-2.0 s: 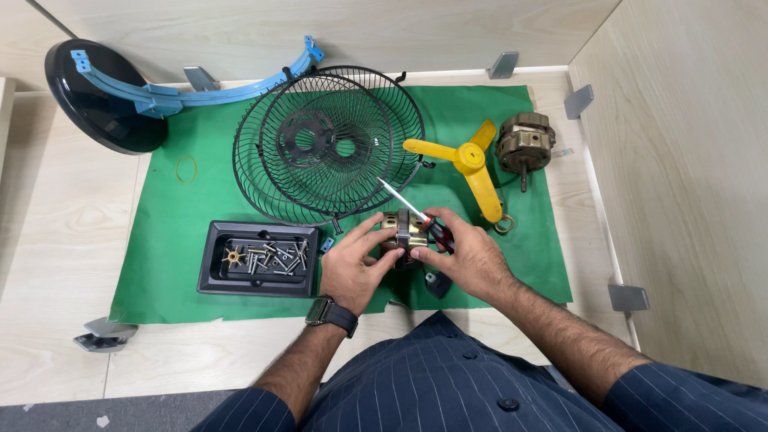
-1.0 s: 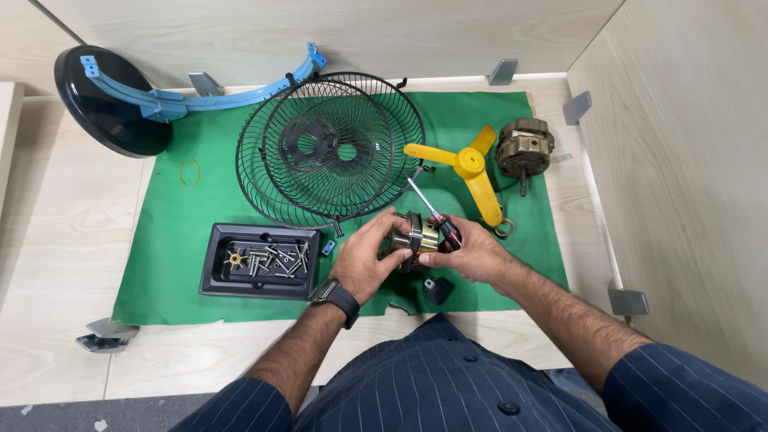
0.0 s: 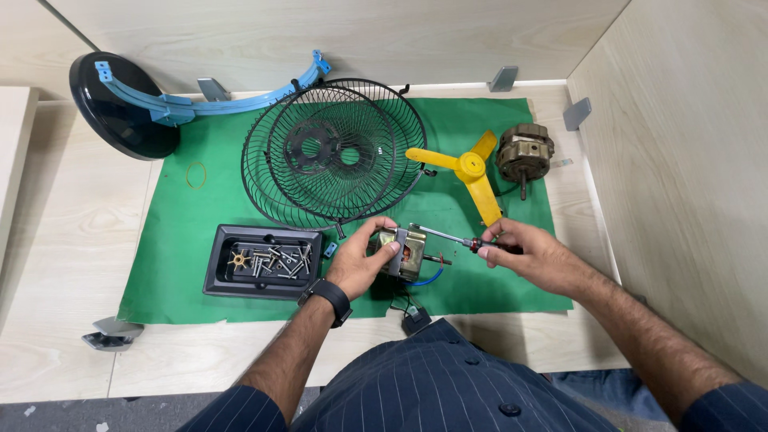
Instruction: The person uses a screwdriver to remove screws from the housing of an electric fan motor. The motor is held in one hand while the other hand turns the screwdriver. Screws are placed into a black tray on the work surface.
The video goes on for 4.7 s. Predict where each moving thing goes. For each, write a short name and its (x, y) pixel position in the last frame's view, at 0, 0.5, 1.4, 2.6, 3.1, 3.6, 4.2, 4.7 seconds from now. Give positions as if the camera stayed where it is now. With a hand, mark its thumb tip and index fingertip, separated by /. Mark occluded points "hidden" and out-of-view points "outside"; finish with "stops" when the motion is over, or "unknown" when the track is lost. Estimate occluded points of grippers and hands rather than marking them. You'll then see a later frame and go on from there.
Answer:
left hand: (396, 247)/(394, 230) (393, 246)/(388, 230) (399, 253)/(394, 234) (399, 258)/(395, 240) (402, 260)/(396, 240) (401, 259)/(392, 239) (408, 266)/(393, 236) (399, 252)/(387, 237)
right hand: (483, 253)/(482, 244) (500, 239)/(498, 244) (488, 259)/(489, 248) (487, 266)/(490, 257) (489, 266)/(488, 257) (493, 247)/(487, 266) (484, 259)/(484, 250) (482, 246)/(487, 264)

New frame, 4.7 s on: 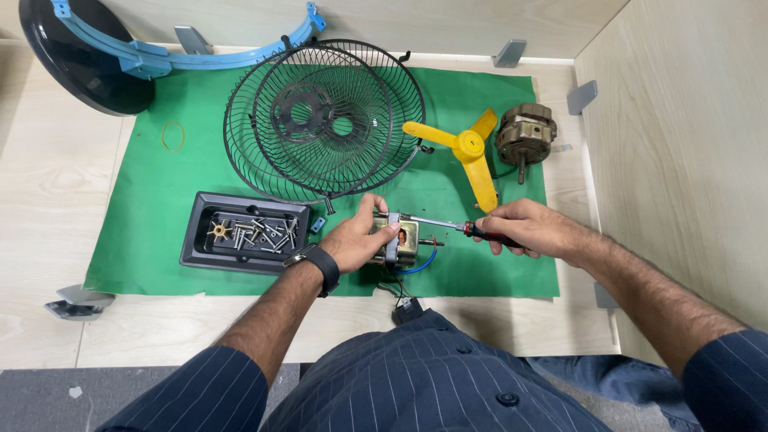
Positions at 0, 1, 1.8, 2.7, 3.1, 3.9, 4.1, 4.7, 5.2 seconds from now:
right hand: (479, 224)/(482, 243) (489, 202)/(491, 242) (494, 203)/(505, 239) (486, 210)/(498, 228) (494, 204)/(498, 236) (488, 223)/(502, 238) (479, 230)/(498, 225) (487, 223)/(491, 218) (489, 226)/(492, 226)

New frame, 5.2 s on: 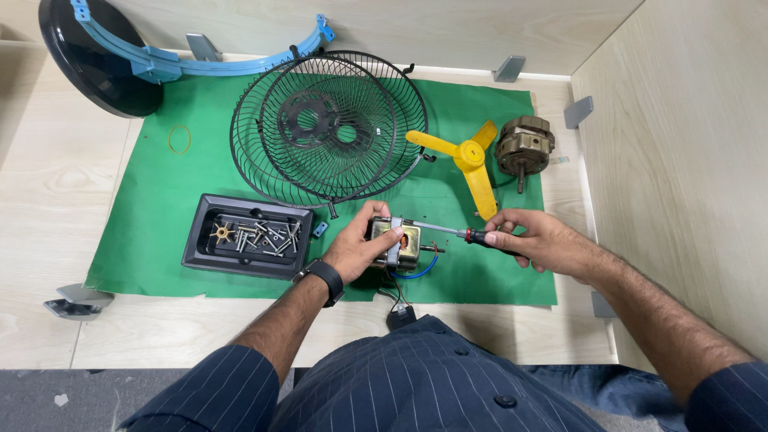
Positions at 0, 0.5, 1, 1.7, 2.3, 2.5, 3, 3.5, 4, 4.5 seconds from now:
left hand: (400, 231)/(389, 221) (401, 230)/(389, 221) (403, 231)/(390, 221) (402, 229)/(391, 220) (401, 229)/(390, 219) (384, 215)/(389, 220) (384, 214)/(387, 219) (383, 211)/(383, 215) stops
right hand: (488, 238)/(491, 238) (499, 231)/(497, 242) (506, 213)/(509, 252) (504, 213)/(504, 248) (500, 218)/(502, 232) (504, 219)/(510, 253) (490, 231)/(498, 234) (487, 237)/(489, 224) (497, 219)/(504, 242) (485, 250)/(494, 220)

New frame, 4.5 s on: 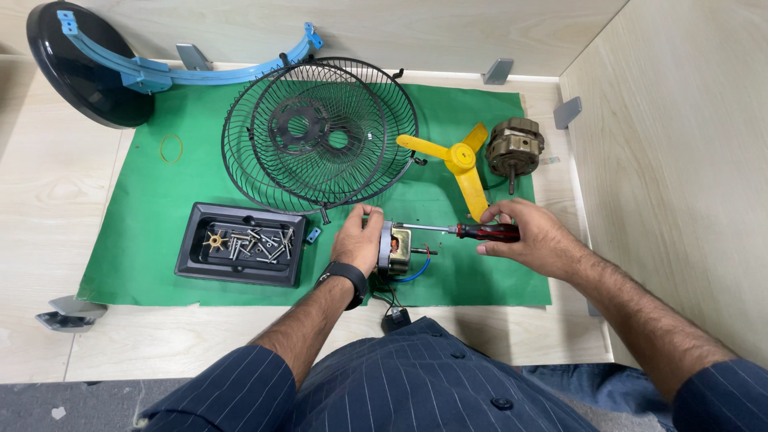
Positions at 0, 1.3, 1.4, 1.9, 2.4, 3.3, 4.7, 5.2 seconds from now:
red and black screwdriver: (458, 229) (459, 227) (458, 232) (458, 236) (459, 234) (467, 227) (466, 215) (467, 220)
right hand: (479, 252)/(487, 222) (478, 247)/(487, 222) (478, 254)/(489, 231) (477, 246)/(487, 243) (487, 227)/(491, 250) (500, 233)/(490, 213) (497, 216)/(492, 200) (527, 163)/(511, 170)

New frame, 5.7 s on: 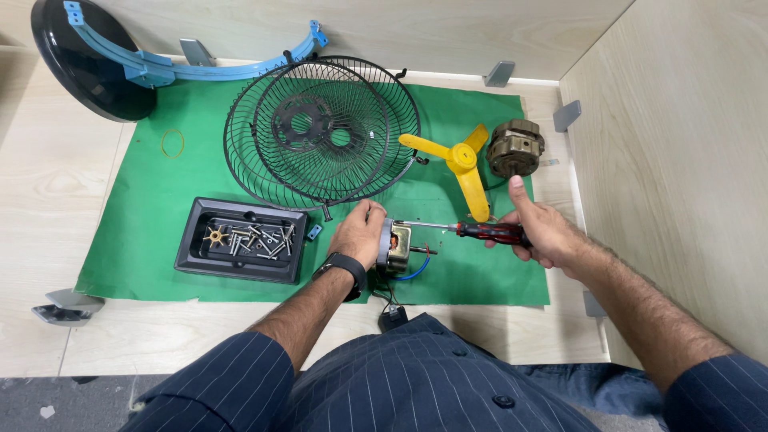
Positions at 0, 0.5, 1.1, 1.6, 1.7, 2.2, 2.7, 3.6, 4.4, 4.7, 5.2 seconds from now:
red and black screwdriver: (464, 228) (468, 214) (469, 220) (468, 225) (468, 219) (469, 210) (470, 219) (468, 219) (467, 225) (467, 223) (466, 211)
right hand: (517, 177)/(493, 245) (494, 210)/(497, 200) (544, 160)/(504, 182) (498, 196)/(497, 223) (497, 200)/(501, 211) (530, 163)/(535, 175) (525, 163)/(491, 205) (511, 185)/(507, 188) (518, 165)/(491, 207) (495, 186)/(489, 212) (487, 198)/(492, 186)

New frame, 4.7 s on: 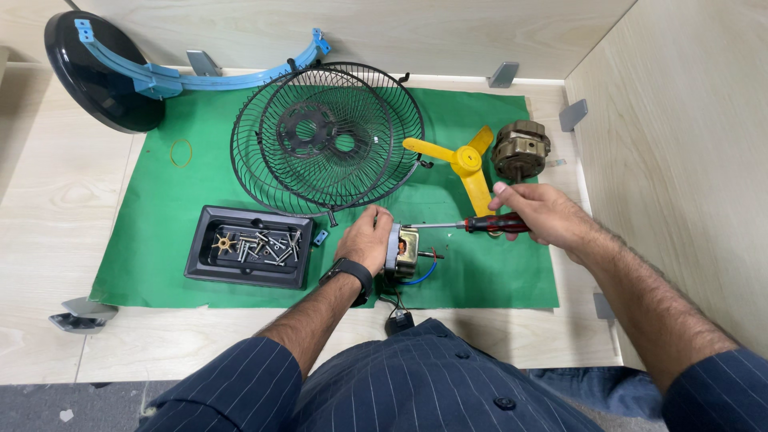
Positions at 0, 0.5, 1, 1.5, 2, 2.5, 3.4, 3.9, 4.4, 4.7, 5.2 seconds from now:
red and black screwdriver: (472, 224) (471, 212) (473, 213) (472, 220) (449, 209) (436, 227) (397, 223) (409, 207) stops
right hand: (499, 186)/(494, 212) (491, 199)/(496, 187) (534, 144)/(530, 152) (510, 172)/(504, 221) (473, 214)/(480, 212) (467, 243)/(462, 242) (395, 255)/(403, 224) (406, 236)/(411, 238) stops

